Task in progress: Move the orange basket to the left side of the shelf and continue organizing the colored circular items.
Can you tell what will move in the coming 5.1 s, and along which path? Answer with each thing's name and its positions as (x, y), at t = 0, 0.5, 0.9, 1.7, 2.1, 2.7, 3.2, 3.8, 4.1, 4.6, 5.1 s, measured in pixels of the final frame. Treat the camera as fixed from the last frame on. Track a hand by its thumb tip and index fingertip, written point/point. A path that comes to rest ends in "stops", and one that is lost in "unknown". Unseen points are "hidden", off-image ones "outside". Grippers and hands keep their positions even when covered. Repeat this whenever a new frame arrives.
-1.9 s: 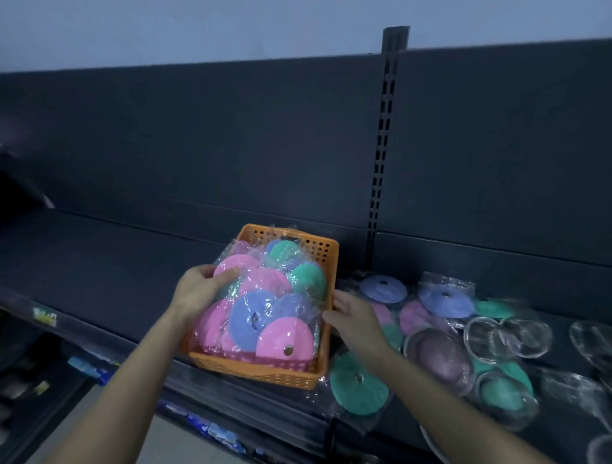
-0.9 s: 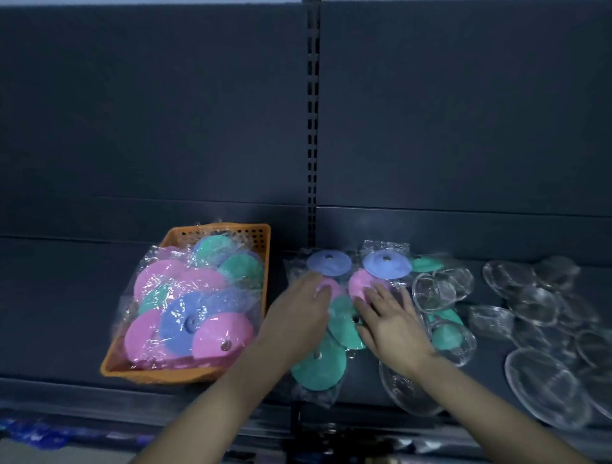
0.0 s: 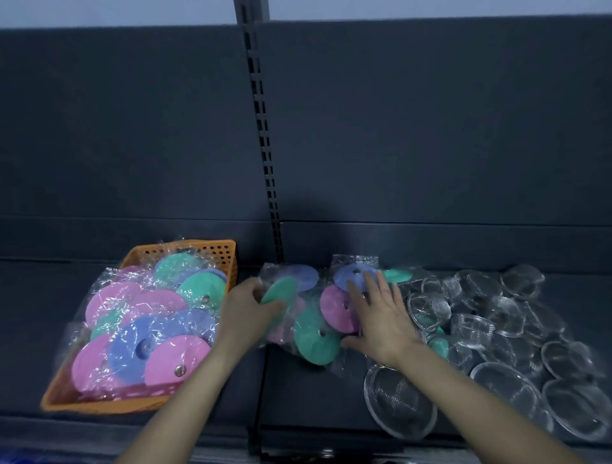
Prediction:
wrapped green disc 1: (279, 292) (305, 258) hidden hidden (145, 261) (143, 274) stops
wrapped blue disc 1: (301, 277) (306, 275) (304, 268) (211, 222) (183, 270) stops
wrapped blue disc 2: (355, 276) (348, 270) (343, 264) (256, 253) (206, 247) (218, 261) stops
wrapped pink disc 1: (338, 308) (342, 285) (349, 270) (251, 231) (201, 264) (202, 275) (203, 284) stops
wrapped pink disc 2: (285, 325) (285, 325) (285, 325) (285, 325) (285, 325) (285, 325) (291, 317) (287, 317) (290, 302) (292, 293) (284, 285)
wrapped green disc 2: (317, 335) (317, 335) (317, 335) (317, 335) (317, 335) (317, 335) (310, 351) (326, 319) (341, 293) (369, 254) (374, 269)
wrapped green disc 3: (396, 276) (396, 276) (396, 276) (396, 276) (396, 276) (396, 276) (396, 276) (396, 276) (396, 276) (396, 276) (375, 273)
left hand: (281, 303)/(271, 301) (288, 275)/(297, 249) (297, 268)/(295, 259) (189, 217)/(201, 213) (179, 290)/(166, 253) (213, 297)/(219, 253) (291, 321)/(288, 294) (279, 303)/(269, 310) (285, 293)/(275, 296) (283, 288)/(270, 287) (272, 281)/(261, 283)
right hand: (338, 338)/(350, 276) (359, 300)/(355, 271) (354, 268)/(353, 270) (262, 227)/(256, 234) (188, 273)/(196, 245) (261, 299)/(259, 273) (315, 377)/(308, 327) (345, 333)/(328, 316) (359, 309)/(340, 295) (393, 269)/(372, 243) (376, 284)/(376, 265)

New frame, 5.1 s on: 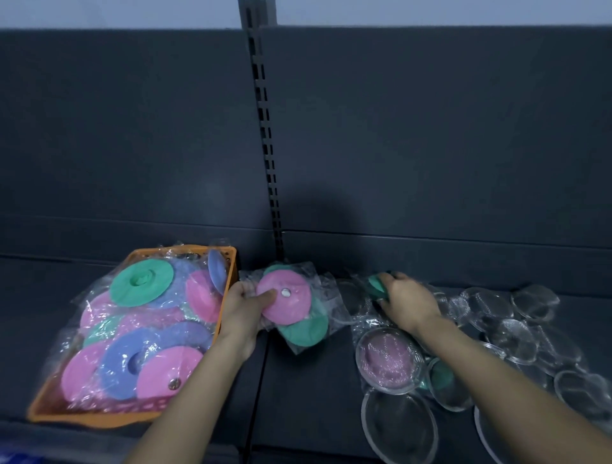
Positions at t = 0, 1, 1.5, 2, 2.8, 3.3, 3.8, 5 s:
wrapped pink disc 2: (284, 297) (167, 280) (129, 315) (132, 335) (106, 357) stops
wrapped green disc 2: (378, 285) (228, 275) (162, 300) (124, 321) (149, 337) (155, 346) stops
wrapped green disc 3: (379, 288) (281, 245) (200, 285) (194, 301) (185, 328) (189, 335) stops
wrapped green disc 4: (441, 374) (441, 374) (441, 374) (441, 374) (441, 374) (441, 374) (441, 374) (421, 361)
left hand: (271, 293)/(259, 294) (156, 272)/(134, 263) (111, 306)/(66, 278) (119, 314)/(114, 286) (122, 321)/(137, 288) (169, 326)/(173, 296) (260, 321)/(258, 313) (355, 353)/(353, 325)
right hand: (379, 300)/(380, 279) (273, 250)/(266, 247) (190, 286)/(192, 259) (130, 336)/(166, 281) (165, 354)/(183, 294) (207, 351)/(203, 312) (377, 355)/(371, 326) (428, 391)/(417, 339)

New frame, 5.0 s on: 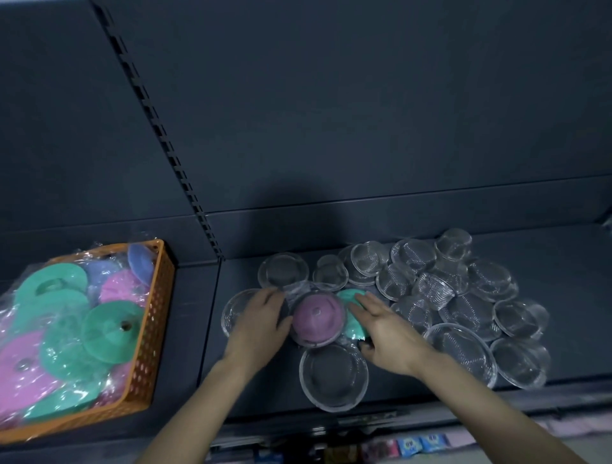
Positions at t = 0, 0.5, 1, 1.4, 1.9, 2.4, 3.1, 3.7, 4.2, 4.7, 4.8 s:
orange plastic basket: (76, 340) (76, 340) (76, 340) (76, 340) (76, 340) (76, 340) (76, 340) (76, 340) (75, 345) (51, 342) (39, 346)
wrapped pink disc 3: (318, 318) (318, 318) (319, 314) (327, 295) (306, 278) (234, 268) outside outside stops
wrapped green disc 4: (353, 314) (352, 313) (350, 311) (355, 305) (359, 298) (306, 278) (59, 293) (42, 313) stops
metal mesh sink strainer: (318, 319) (308, 297) (280, 272) stops
left hand: (289, 318)/(285, 293) (317, 310)/(304, 273) (298, 313)/(297, 296) (310, 307)/(308, 304) (302, 288)/(299, 280) (216, 270)/(217, 261) outside outside outside/(34, 325) outside outside
right hand: (359, 339)/(347, 295) (349, 332)/(352, 291) (350, 331)/(355, 291) (351, 317)/(357, 295) (370, 303)/(368, 298) (336, 272)/(334, 292) (96, 289)/(91, 288) (89, 327)/(91, 287) (114, 308)/(113, 290) (97, 304)/(98, 278) (88, 304)/(85, 278)

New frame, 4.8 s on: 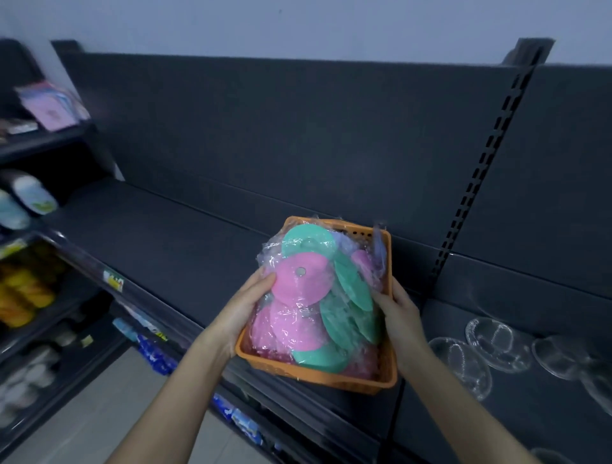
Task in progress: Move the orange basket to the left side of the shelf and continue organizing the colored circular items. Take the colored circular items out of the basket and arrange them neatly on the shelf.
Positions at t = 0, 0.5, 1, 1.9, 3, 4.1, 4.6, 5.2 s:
orange plastic basket: (319, 304) (269, 314) (152, 296) (125, 236) (162, 233) (158, 231) stops
wrapped green disc 1: (309, 239) (309, 239) (309, 239) (309, 239) (309, 239) (309, 239) (238, 223) (243, 202)
wrapped green disc 2: (338, 320) (338, 320) (338, 320) (338, 320) (338, 320) (229, 258) (237, 238) (240, 236)
wrapped green disc 3: (364, 318) (364, 318) (364, 318) (364, 318) (364, 318) hidden (237, 224) (231, 213)
wrapped pink disc 3: (301, 278) (301, 278) (301, 278) (301, 278) (301, 278) (180, 227) (181, 230) (170, 201)
wrapped green disc 4: (352, 281) (352, 281) (352, 281) (352, 281) (352, 281) (245, 250) (273, 230) (287, 230)
left hand: (282, 277)/(288, 266) (218, 298)/(228, 281) (86, 281)/(107, 268) (83, 212)/(100, 210) (134, 206)/(152, 206) (145, 206)/(162, 204) (173, 198)/(184, 189) (174, 169)/(167, 168)
right hand: (363, 291)/(366, 270) (309, 293)/(307, 270) (179, 278)/(190, 260) (146, 221)/(154, 212) (171, 223)/(184, 217) (157, 227)/(174, 208) (156, 200)/(159, 183) (161, 196)/(165, 187)

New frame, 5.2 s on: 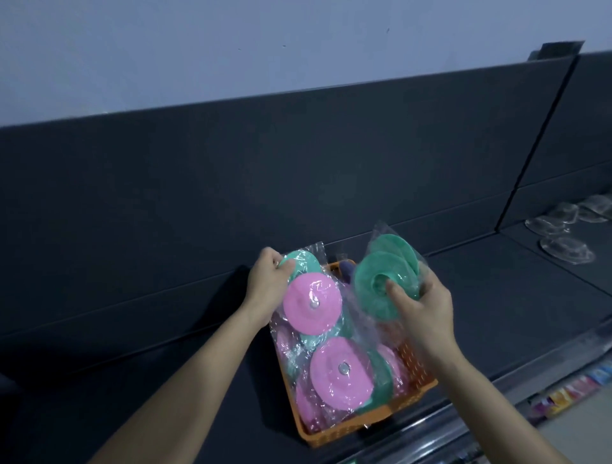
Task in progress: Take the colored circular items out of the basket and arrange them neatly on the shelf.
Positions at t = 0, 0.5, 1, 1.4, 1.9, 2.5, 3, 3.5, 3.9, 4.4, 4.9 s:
wrapped green disc 1: (300, 265) (228, 267) (126, 363) (92, 404) (49, 413) (94, 429) (153, 398) (151, 377) (149, 372) (132, 378) (131, 378)
wrapped green disc 2: (382, 285) (338, 273) (212, 346) (180, 392) outside (238, 423) stops
wrapped green disc 3: (392, 260) (346, 246) (213, 315) (171, 388) (173, 413) (217, 377) (217, 377) (217, 377) (217, 377) (250, 364) (232, 373)
wrapped pink disc 3: (312, 303) (262, 287) (174, 379) (152, 421) (189, 426) stops
wrapped green disc 4: (397, 252) (352, 236) (225, 302) (183, 374) (155, 428) (195, 405) (209, 395) (239, 379) (181, 411) (153, 424) (149, 424)
left hand: (290, 260)/(283, 265) (222, 264)/(227, 264) (136, 359)/(141, 352) (114, 413)/(110, 391) (66, 400)/(65, 383) (106, 428)/(90, 401) (166, 425)/(122, 390) (151, 394)/(142, 393) (147, 386)/(153, 379) (142, 403)/(133, 387) (135, 403)/(132, 390)
right hand: (386, 282)/(390, 265) (347, 267)/(348, 257) (230, 333)/(227, 312) (209, 398)/(192, 364) outside/(161, 416) (213, 422)/(211, 381) (215, 420)/(219, 369) (256, 382)/(246, 358) (203, 400)/(185, 380) (226, 380)/(236, 355) (245, 378)/(270, 351)

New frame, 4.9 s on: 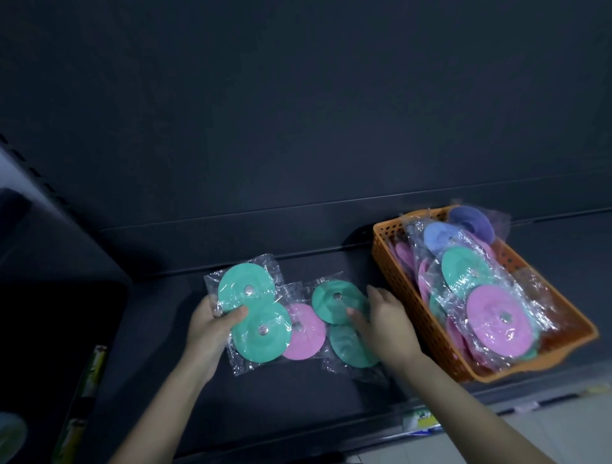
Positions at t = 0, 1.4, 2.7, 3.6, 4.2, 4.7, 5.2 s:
wrapped green disc 1: (246, 288) (163, 299) (160, 287) stops
wrapped green disc 2: (353, 345) (241, 339) (213, 366) (237, 363) (181, 365) (156, 369) (148, 387)
wrapped green disc 3: (338, 301) (231, 285) (177, 329) (150, 354) (154, 355) (139, 346) (139, 346)
wrapped green disc 4: (261, 331) (167, 345) (162, 312) stops
left hand: (246, 311)/(240, 298) (147, 318)/(138, 315) (168, 325)/(161, 332) (136, 349)/(120, 362) (122, 351)/(117, 355) (131, 379)/(130, 376) (108, 379)/(101, 366)
right hand: (348, 308)/(368, 288) (244, 295)/(254, 286) (217, 334)/(209, 315) (269, 329)/(264, 325) (223, 356)/(214, 349) (197, 371)/(192, 365) (213, 376)/(217, 384)

